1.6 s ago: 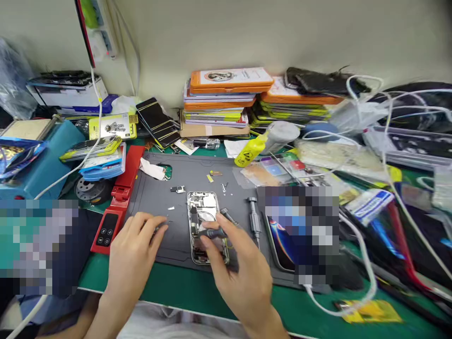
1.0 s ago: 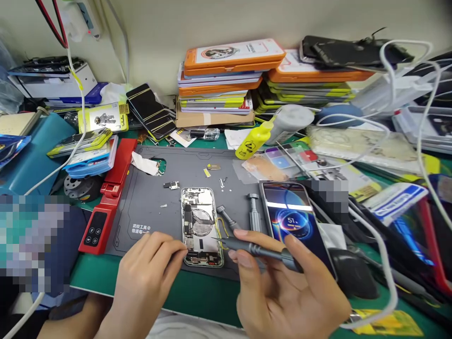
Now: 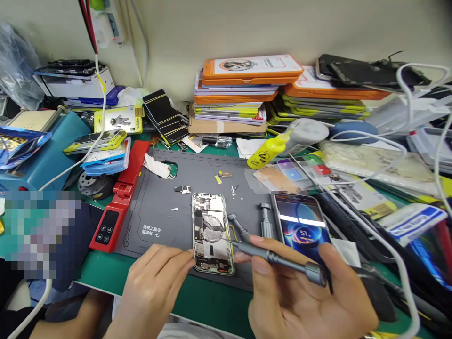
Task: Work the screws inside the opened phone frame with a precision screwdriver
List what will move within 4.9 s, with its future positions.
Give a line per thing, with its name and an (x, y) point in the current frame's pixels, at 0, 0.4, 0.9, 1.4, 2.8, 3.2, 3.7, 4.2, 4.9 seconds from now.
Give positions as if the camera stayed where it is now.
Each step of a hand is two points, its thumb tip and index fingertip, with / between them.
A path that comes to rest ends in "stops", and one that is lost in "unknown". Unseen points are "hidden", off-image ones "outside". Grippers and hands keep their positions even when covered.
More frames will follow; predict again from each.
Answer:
gray precision screwdriver: (277, 259) (190, 239) (221, 244) (219, 244) (213, 243) (266, 265) (232, 267) (227, 263) (219, 262)
left hand: (187, 260)/(195, 257) (146, 241)/(153, 246) (179, 261)/(186, 249) (180, 257)/(189, 261) (182, 265)/(191, 269) (184, 255)/(195, 252) (185, 263)/(199, 252) stops
right hand: (249, 255)/(319, 244) (198, 249)/(188, 256) (235, 246)/(240, 218) (233, 240)/(232, 216) (227, 234)/(222, 213) (257, 263)/(322, 251) (224, 264)/(240, 248) (222, 264)/(232, 245) (226, 262)/(219, 248)

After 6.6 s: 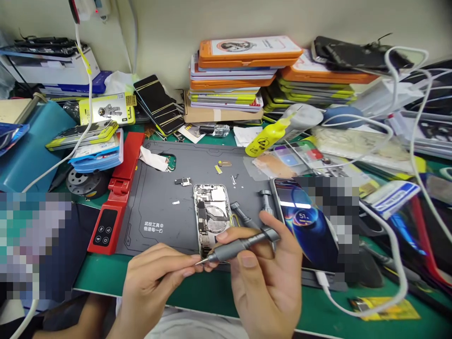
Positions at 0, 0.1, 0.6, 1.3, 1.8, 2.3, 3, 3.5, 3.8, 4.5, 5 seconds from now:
gray precision screwdriver: (237, 248) (236, 245) (234, 242) (231, 243) (229, 244) (235, 255) (217, 249) (215, 253) (234, 255) (303, 261) (300, 255)
left hand: (195, 265)/(208, 261) (194, 267)/(209, 262) (195, 268)/(209, 265) (198, 274)/(211, 269) (198, 279)/(210, 274) (177, 254)/(186, 265) (181, 257)/(189, 267) (177, 250)/(185, 253) (170, 210)/(170, 204) (203, 234)/(204, 237) (200, 236)/(201, 233)
right hand: (248, 247)/(264, 216) (248, 245)/(259, 213) (247, 242)/(252, 210) (245, 239)/(246, 209) (243, 236)/(242, 209) (226, 257)/(246, 240) (216, 256)/(221, 239) (227, 255)/(225, 246) (221, 252)/(242, 236) (273, 259)/(357, 248) (269, 250)/(343, 243)

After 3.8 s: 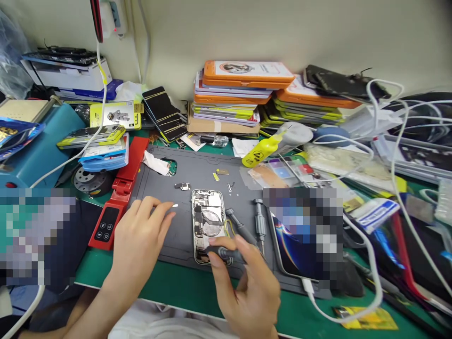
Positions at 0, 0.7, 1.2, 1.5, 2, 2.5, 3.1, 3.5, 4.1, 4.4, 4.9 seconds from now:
gray precision screwdriver: (226, 254) (287, 262) (284, 256) (205, 212) (218, 216) (212, 222) (212, 226) (243, 234) (230, 233) (221, 232) (214, 231)
left hand: (170, 211)/(170, 205) (199, 235)/(199, 238) (196, 236)/(197, 234) (159, 223)/(159, 251) (171, 232)/(175, 225) (178, 243)/(189, 246) (182, 250)/(194, 249) (192, 241)/(198, 234) (194, 245)/(198, 234) stops
right hand: (215, 252)/(233, 235) (262, 261)/(331, 250) (258, 252)/(320, 246) (202, 220)/(206, 215) (219, 217)/(233, 195) (221, 216)/(223, 194) (224, 215)/(221, 193) (232, 237)/(253, 219) (226, 236)/(226, 218) (217, 237)/(229, 215) (226, 234)/(220, 216)

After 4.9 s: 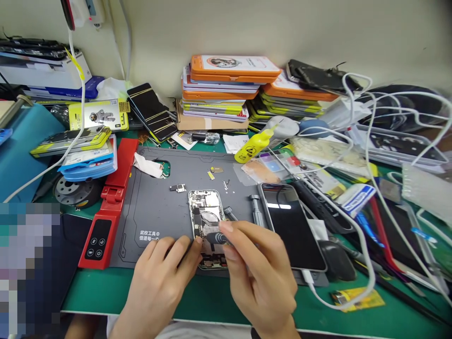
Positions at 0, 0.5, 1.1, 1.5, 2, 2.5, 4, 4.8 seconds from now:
gray precision screwdriver: (219, 238) (210, 224) (218, 231) (218, 237) (220, 241) (245, 235) (210, 244) (248, 256)
left hand: (195, 255)/(199, 240) (165, 252)/(171, 271) (176, 255)/(177, 238) (179, 263)/(192, 258) (180, 265)/(198, 265) (177, 254)/(189, 246) (182, 251)/(189, 264) (205, 260)/(208, 228)
right hand: (229, 239)/(227, 224) (206, 227)/(208, 217) (231, 227)/(231, 196) (216, 238)/(224, 200) (217, 240)/(221, 203) (247, 233)/(261, 198) (220, 240)/(209, 224) (218, 253)/(238, 218)

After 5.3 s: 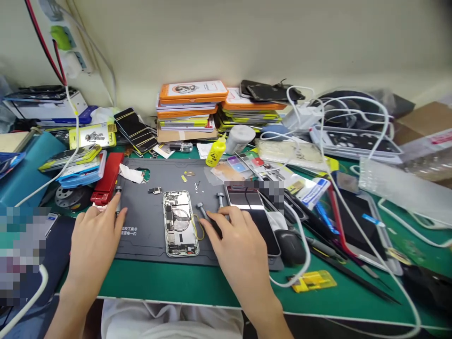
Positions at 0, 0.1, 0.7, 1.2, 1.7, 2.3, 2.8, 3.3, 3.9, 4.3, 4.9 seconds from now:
gray precision screwdriver: (118, 198) (119, 192) (124, 196) (128, 199) stops
dark gray precision screwdriver: (211, 221) (216, 223) (227, 225) (228, 228) (232, 226) (236, 230) (242, 232) (235, 231) (212, 235) (215, 241) (214, 240)
small black phone module: (155, 190) (155, 190) (155, 190) (155, 190) (155, 190) (173, 247) hidden hidden hidden hidden hidden
left hand: (124, 209)/(116, 194) (133, 205)/(126, 191) (152, 195)/(152, 198) (158, 231)/(158, 237) (144, 220)/(154, 217) (174, 243)/(174, 237) (184, 245)/(186, 240) (145, 222)/(148, 220) (157, 233)/(159, 256) (170, 244)/(175, 252) (171, 243)/(177, 249)
right hand: (205, 217)/(207, 215) (208, 218)/(210, 216) (220, 226)/(223, 223) (218, 228)/(221, 226) (220, 228)/(226, 219) (222, 232)/(246, 210) (227, 233)/(255, 207) (223, 232)/(244, 208) (209, 230)/(220, 206) (206, 239)/(223, 213) (205, 236)/(220, 213)

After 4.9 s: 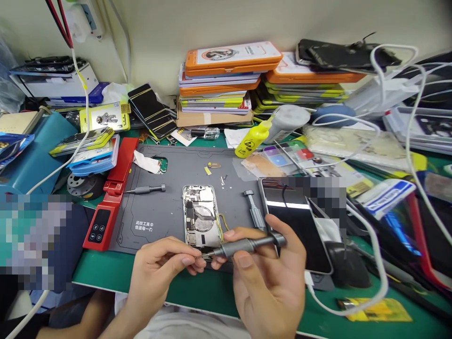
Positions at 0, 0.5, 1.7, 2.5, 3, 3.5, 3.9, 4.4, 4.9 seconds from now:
dark gray precision screwdriver: (245, 246) (240, 244) (234, 244) (234, 245) (233, 246) (289, 263) (263, 255) (250, 259) (247, 257)
left hand: (196, 251)/(202, 256) (197, 255)/(203, 259) (197, 262)/(199, 264) (200, 268)/(199, 271) (201, 272)/(203, 274) (203, 265)/(217, 252) (206, 267)/(218, 254) (212, 276)/(217, 256) (213, 271)/(215, 253)
right hand: (241, 246)/(263, 219) (239, 243)/(257, 216) (239, 243)/(252, 216) (237, 243)/(247, 215) (234, 243)/(243, 214) (266, 256)/(329, 252) (247, 255)/(276, 237) (243, 262)/(256, 251) (249, 255)/(255, 249)

